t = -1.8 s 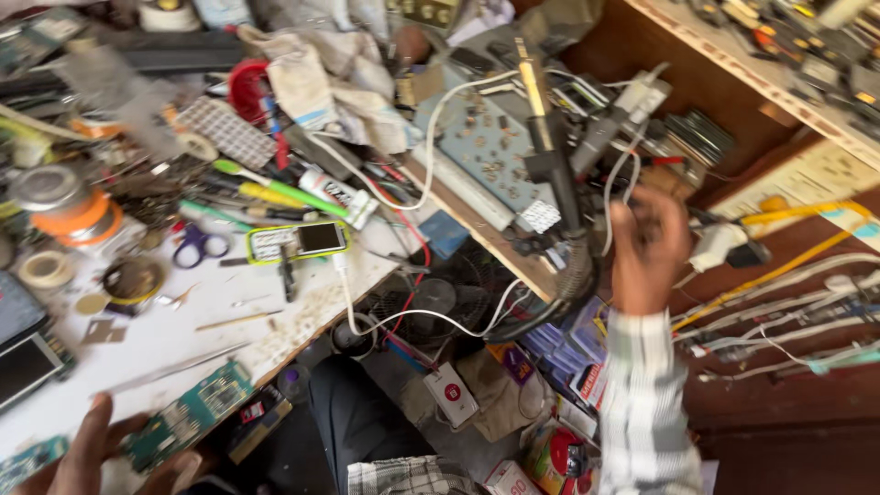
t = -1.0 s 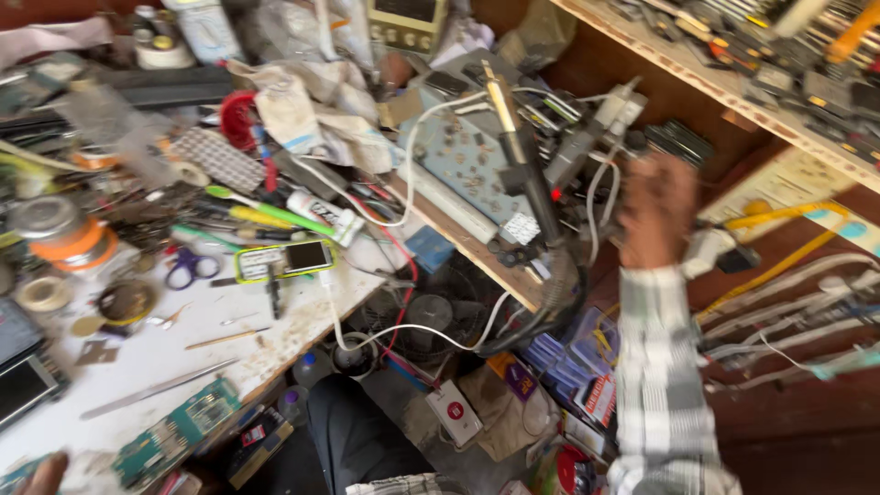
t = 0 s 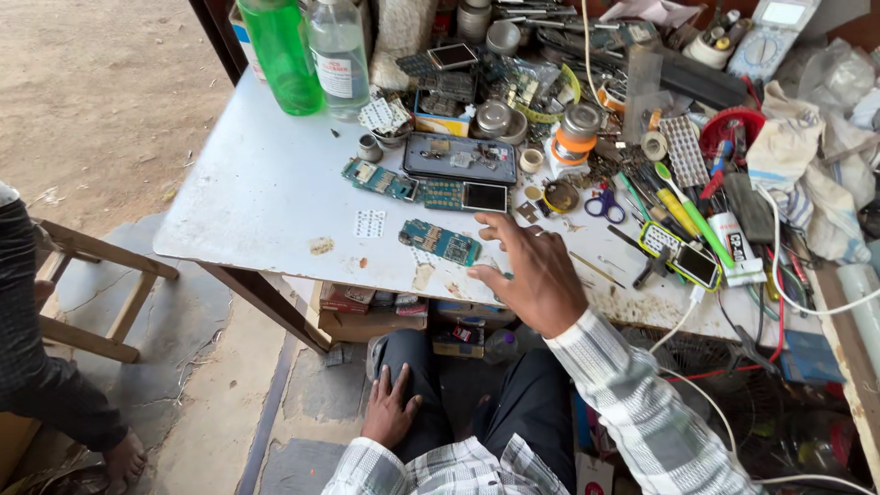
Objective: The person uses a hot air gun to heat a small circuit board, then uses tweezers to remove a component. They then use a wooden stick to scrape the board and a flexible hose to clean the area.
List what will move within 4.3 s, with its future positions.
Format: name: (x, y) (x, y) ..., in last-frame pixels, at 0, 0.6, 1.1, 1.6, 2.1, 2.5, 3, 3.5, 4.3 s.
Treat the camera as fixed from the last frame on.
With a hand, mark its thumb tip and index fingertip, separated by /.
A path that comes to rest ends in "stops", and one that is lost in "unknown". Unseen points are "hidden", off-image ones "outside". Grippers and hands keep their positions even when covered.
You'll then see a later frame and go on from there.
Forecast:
teal phone circuit board: (440, 242) (448, 235) (451, 370) (464, 380) (462, 374) (384, 272) (383, 182) stops
left hand: (430, 387)/(411, 346) (410, 385)/(403, 363) (404, 379)/(405, 344) (425, 384)/(424, 353) (422, 387)/(418, 336) (348, 277)/(352, 236) (355, 191)/(356, 155) (381, 202)/(345, 130) (388, 370)/(410, 345)
right hand: (470, 273)/(484, 214) (469, 265)/(486, 214) (476, 408)/(502, 360) (490, 419)/(514, 374) (498, 410)/(517, 367) (490, 424)/(495, 388) (454, 397)/(458, 377) (443, 326)/(431, 353) (432, 365)/(429, 376)

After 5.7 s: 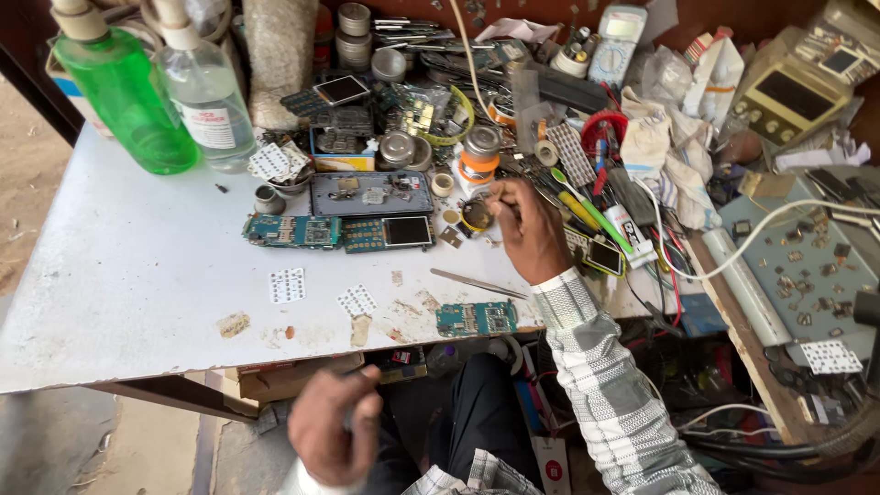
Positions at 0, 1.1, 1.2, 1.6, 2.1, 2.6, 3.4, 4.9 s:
thin wooden stick: (495, 201) (482, 217) (482, 217) (486, 214) (487, 213) (511, 197) (516, 347) (509, 338)
left hand: (377, 386)/(373, 371) (354, 313)/(355, 316) (354, 314)/(356, 316) (356, 314)/(356, 315) (356, 312)/(356, 316) (352, 310)/(354, 316) (458, 347)/(436, 269) (459, 348)/(453, 265)
right hand: (495, 200)/(496, 192) (487, 215)/(482, 203) (488, 215)/(483, 203) (487, 207)/(487, 201) (488, 208)/(490, 202) (505, 197)/(511, 185) (510, 348)/(520, 345) (508, 364)/(517, 358)

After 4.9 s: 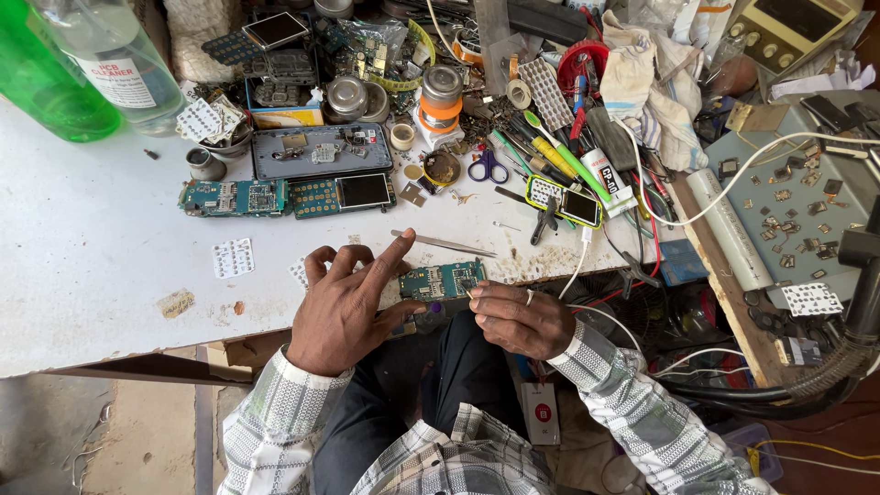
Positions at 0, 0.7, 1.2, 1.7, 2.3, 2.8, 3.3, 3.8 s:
thin wooden stick: (477, 298) (484, 309) (488, 314) (490, 307) (479, 292) (477, 289) (471, 227) (458, 216)
right hand: (477, 325)/(484, 319) (478, 315)/(487, 311) (480, 314)/(490, 311) (482, 312)/(493, 304) (488, 315)/(495, 310) (498, 318)/(498, 312) (485, 236)/(494, 229) (440, 384)/(440, 347)

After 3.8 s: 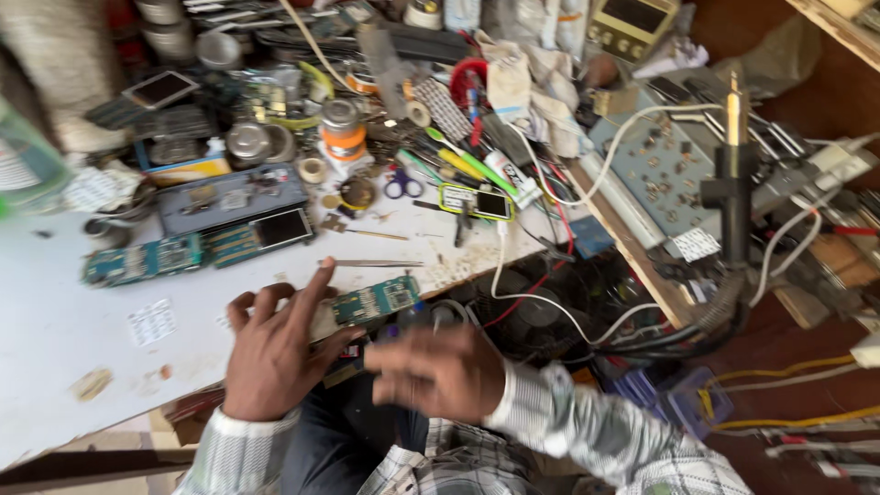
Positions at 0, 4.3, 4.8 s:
black hot air gun with ribbed hose: (734, 203) (566, 438) (532, 395)
left hand: (351, 341)/(322, 259) (329, 384)/(339, 342) (317, 401)/(350, 356)
right hand: (385, 394)/(379, 360) (587, 445)/(574, 410) (586, 418)/(566, 378)

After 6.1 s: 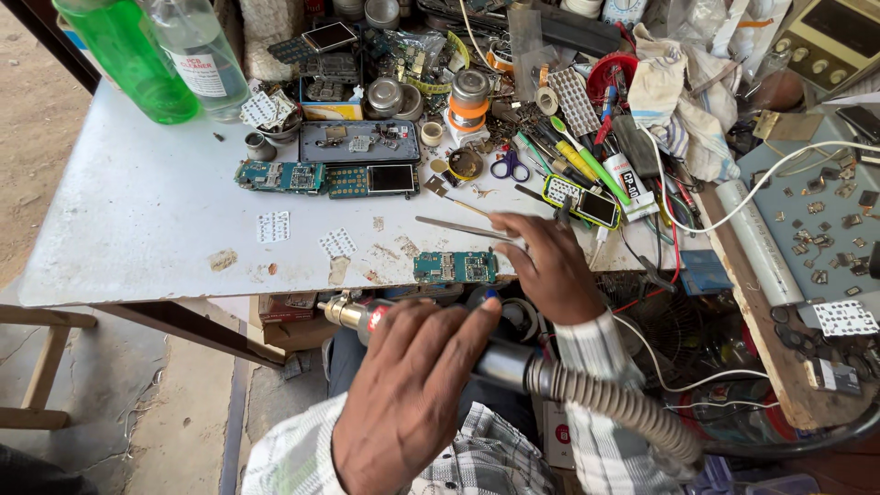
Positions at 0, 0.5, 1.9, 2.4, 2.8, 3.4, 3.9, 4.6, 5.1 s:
black hot air gun with ribbed hose: (447, 351) (481, 306) (514, 217) (505, 212) (513, 211) (509, 216) (506, 215) (504, 214) (504, 208)
metal tweezers: (465, 228) (463, 227) (554, 242) (550, 253) (550, 252) (547, 255) (539, 259) stops
left hand: (458, 363)/(487, 295) (484, 335)/(500, 264) (539, 251)/(541, 193) (530, 246)/(531, 189) (538, 246)/(538, 189) (536, 249)/(536, 194) (529, 249)/(531, 194) (526, 247)/(529, 193) (527, 240)/(530, 186)
right hand: (501, 250)/(499, 219) (483, 232)/(479, 212) (541, 246)/(544, 228) (532, 260)/(531, 251) (534, 259)/(536, 248) (529, 261)/(538, 250) (522, 263)/(530, 253) stops

